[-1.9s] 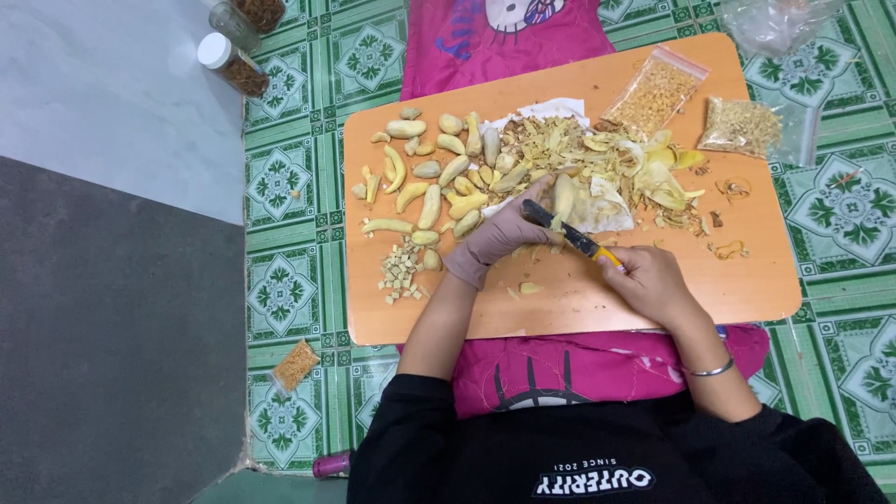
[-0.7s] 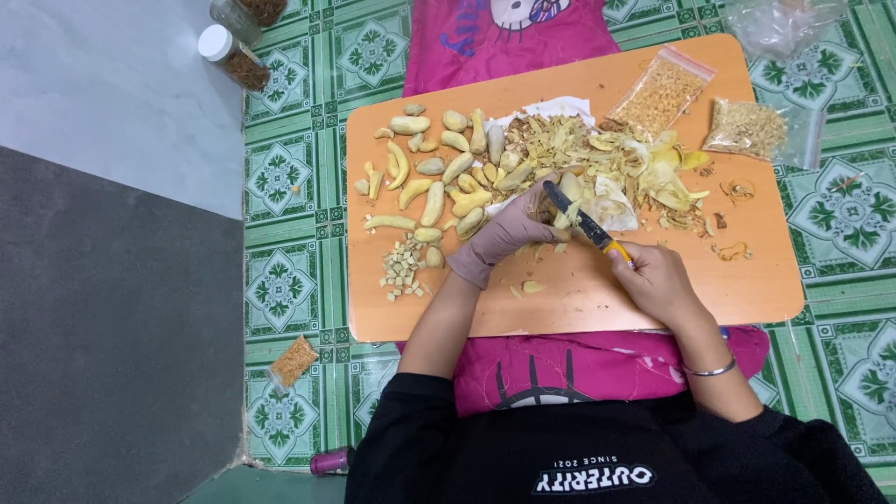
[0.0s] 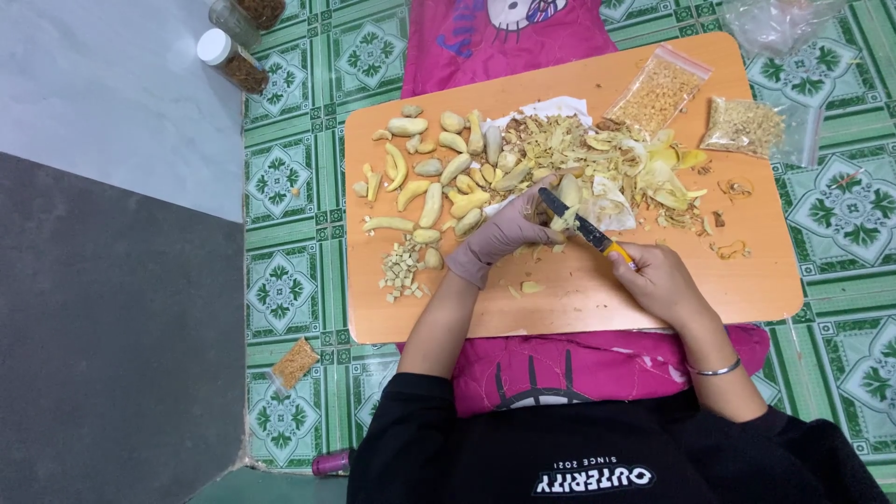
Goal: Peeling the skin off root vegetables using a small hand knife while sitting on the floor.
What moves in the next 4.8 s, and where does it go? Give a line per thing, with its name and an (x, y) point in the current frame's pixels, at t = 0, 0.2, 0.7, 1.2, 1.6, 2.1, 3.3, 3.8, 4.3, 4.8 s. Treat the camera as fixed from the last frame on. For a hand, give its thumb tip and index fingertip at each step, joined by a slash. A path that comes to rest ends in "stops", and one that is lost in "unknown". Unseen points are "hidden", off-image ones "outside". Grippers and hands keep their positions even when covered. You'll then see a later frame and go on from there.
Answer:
yellow-handled knife: (591, 232) (592, 232) (593, 233) (593, 229) (588, 231) (589, 242) (592, 227) (595, 229) (646, 257) (676, 197)
pale oblong root vegetable: (567, 199) (568, 197) (564, 196) (569, 200) (566, 198) (566, 199) (526, 177) (530, 179) (531, 178) (557, 187)
left hand: (566, 247)/(561, 176) (564, 244)/(560, 173) (567, 238)/(563, 167) (567, 248)/(566, 179) (567, 245)/(560, 173) (564, 247)/(560, 174) (526, 217)/(525, 146) (527, 215)/(535, 149) (527, 213)/(534, 151) (557, 231)/(559, 146)
right hand: (611, 256)/(627, 279) (612, 255)/(631, 280) (617, 259)/(637, 284) (614, 255)/(626, 277) (609, 256)/(628, 280) (615, 263)/(633, 288) (607, 251)/(608, 217) (626, 259)/(620, 236) (684, 291)/(673, 263) (685, 240)/(668, 227)

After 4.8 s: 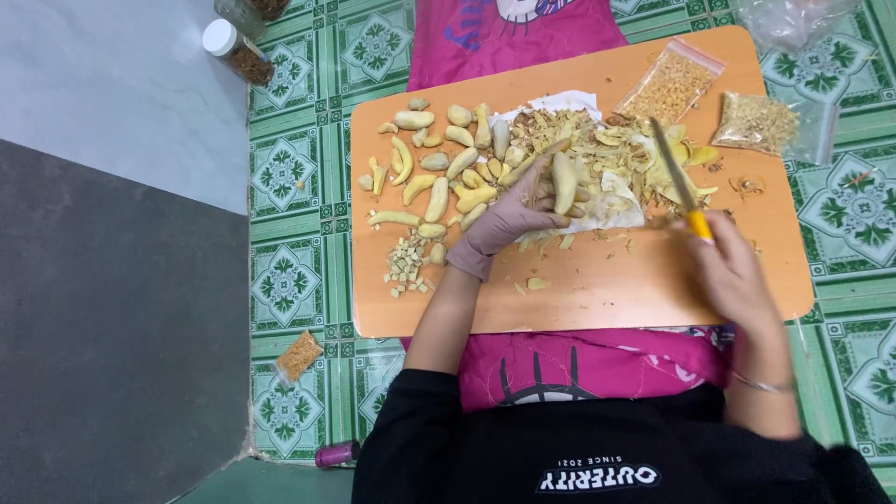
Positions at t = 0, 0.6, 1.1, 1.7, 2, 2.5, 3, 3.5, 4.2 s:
yellow-handled knife: (686, 195) (606, 212) (592, 224) (603, 209) (603, 208) (592, 224) (677, 175) (621, 213) (609, 228)
left hand: (563, 228)/(567, 141) (569, 230)/(571, 155) (566, 226)/(564, 155) (566, 222)/(569, 155) (568, 225)/(570, 154) (565, 219)/(555, 154) (573, 225)/(570, 151) (571, 224)/(571, 149) (578, 229)/(583, 153)
right hand: (693, 238)/(677, 225) (621, 235)/(617, 214) (616, 244)/(611, 228) (623, 235)/(618, 219) (623, 235)/(619, 217) (616, 244)/(611, 232) (675, 212)/(660, 202) (626, 232)/(632, 219) (621, 240)/(625, 227)

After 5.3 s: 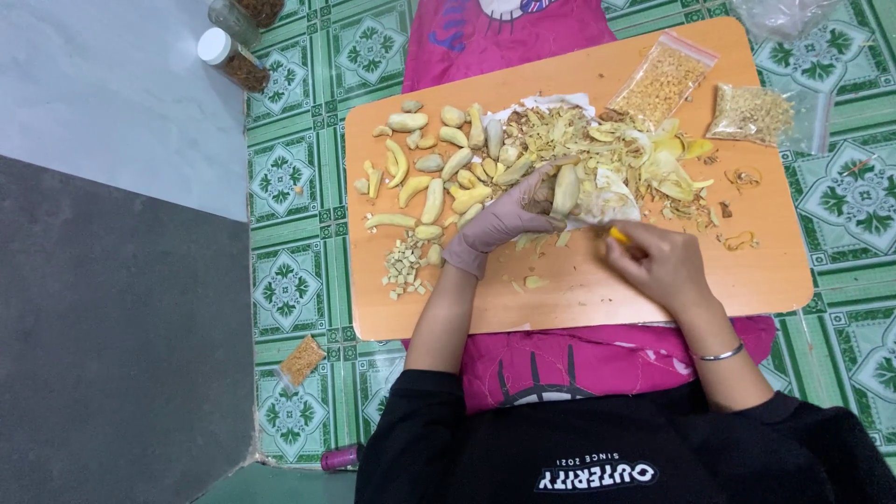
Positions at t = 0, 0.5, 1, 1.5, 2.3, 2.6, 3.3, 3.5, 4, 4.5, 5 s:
yellow-handled knife: (596, 225) (608, 209) (605, 206) (610, 204) (611, 205) (607, 212) (597, 224) (599, 222) (620, 211) (636, 197) (593, 216)
right hand: (611, 235)/(615, 223) (614, 233)/(617, 217) (615, 231)/(619, 217) (616, 231)/(621, 219) (618, 229)/(621, 216) (612, 232)/(618, 218) (614, 237)/(620, 228) (615, 237)/(622, 228) (624, 228)/(628, 214) (636, 216)/(639, 204) (612, 232)/(618, 215)

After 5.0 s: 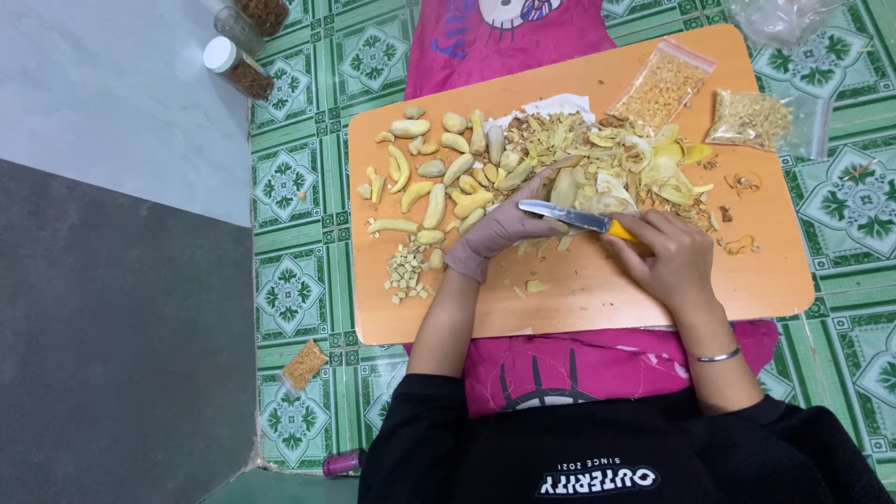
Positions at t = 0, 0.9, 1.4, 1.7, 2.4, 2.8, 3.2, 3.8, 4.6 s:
right hand: (610, 237)/(615, 220) (614, 236)/(625, 227) (615, 244)/(628, 232) (617, 240)/(629, 230) (614, 236)/(633, 225) stops

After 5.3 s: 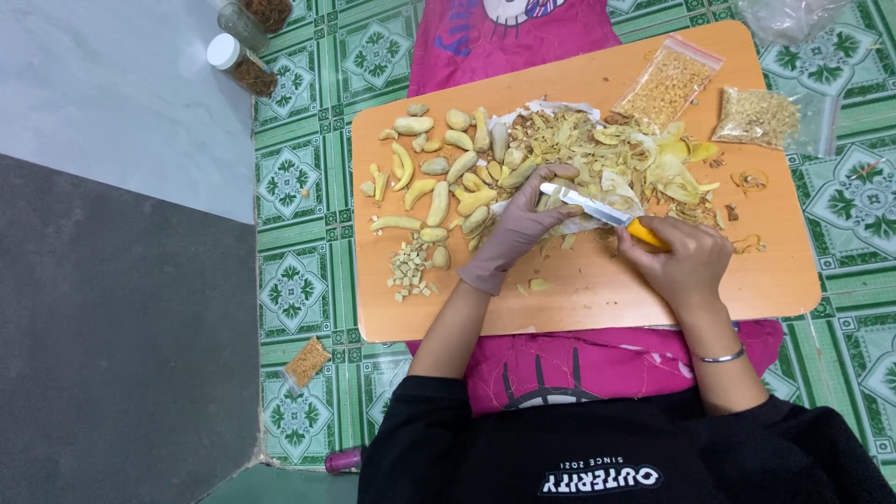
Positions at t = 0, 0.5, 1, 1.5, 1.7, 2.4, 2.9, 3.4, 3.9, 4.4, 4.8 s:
yellow-handled knife: (610, 216) (602, 224) (609, 216) (604, 222) (605, 221) (607, 218) (608, 216) (608, 216) (610, 214) (612, 211) (625, 195)
right hand: (625, 234)/(644, 226) (626, 243)/(640, 233) (628, 235)/(644, 228) (627, 241)/(642, 231) (626, 238)/(642, 229) (624, 235)/(644, 228) (623, 233)/(645, 226) (622, 234)/(643, 225) (624, 231)/(643, 225) (625, 227)/(645, 224) (637, 215)/(655, 210)

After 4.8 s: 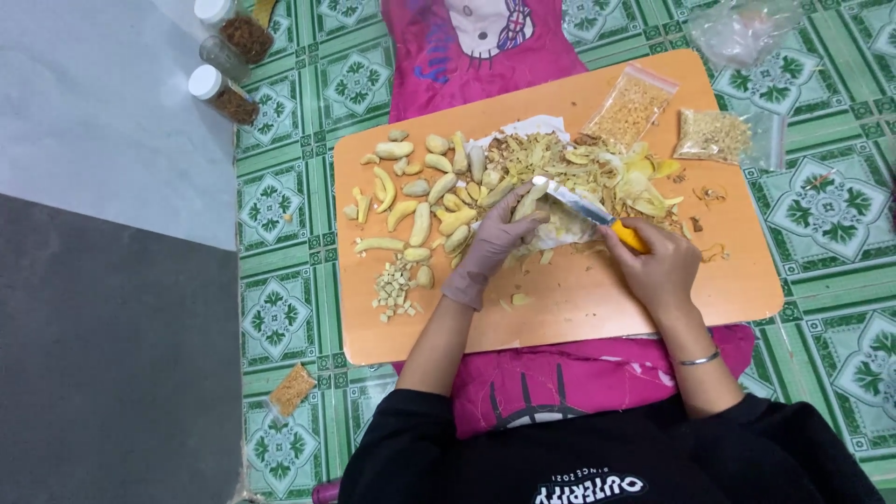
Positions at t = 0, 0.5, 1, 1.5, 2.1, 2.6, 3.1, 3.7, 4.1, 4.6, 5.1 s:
yellow-handled knife: (595, 213) (590, 231) (579, 233) (585, 234) (641, 241) (579, 233) (569, 248) (580, 235) (585, 235) (575, 238) (577, 239)
pale oblong root vegetable: (529, 204) (491, 199) (496, 201) (505, 197) (515, 195) (515, 195) (515, 195) (515, 197) (512, 199) (528, 208) (530, 210)
left hand: (542, 220)/(537, 185) (480, 196)/(492, 177) (482, 202)/(495, 174) (491, 200)/(506, 165) (506, 201)/(508, 161) (507, 200)/(507, 161) (509, 204)/(509, 167) (506, 197)/(510, 165) (508, 196)/(510, 164) (545, 235)/(534, 171) (555, 241)/(546, 183)
right hand: (607, 232)/(623, 226) (622, 253)/(619, 237) (609, 256)/(599, 236) (616, 261)/(606, 238) (675, 281)/(666, 242) (599, 249)/(597, 230) (594, 256)/(592, 242) (602, 252)/(599, 231) (606, 255)/(600, 235) (598, 257)/(597, 238) (598, 257)/(600, 240)

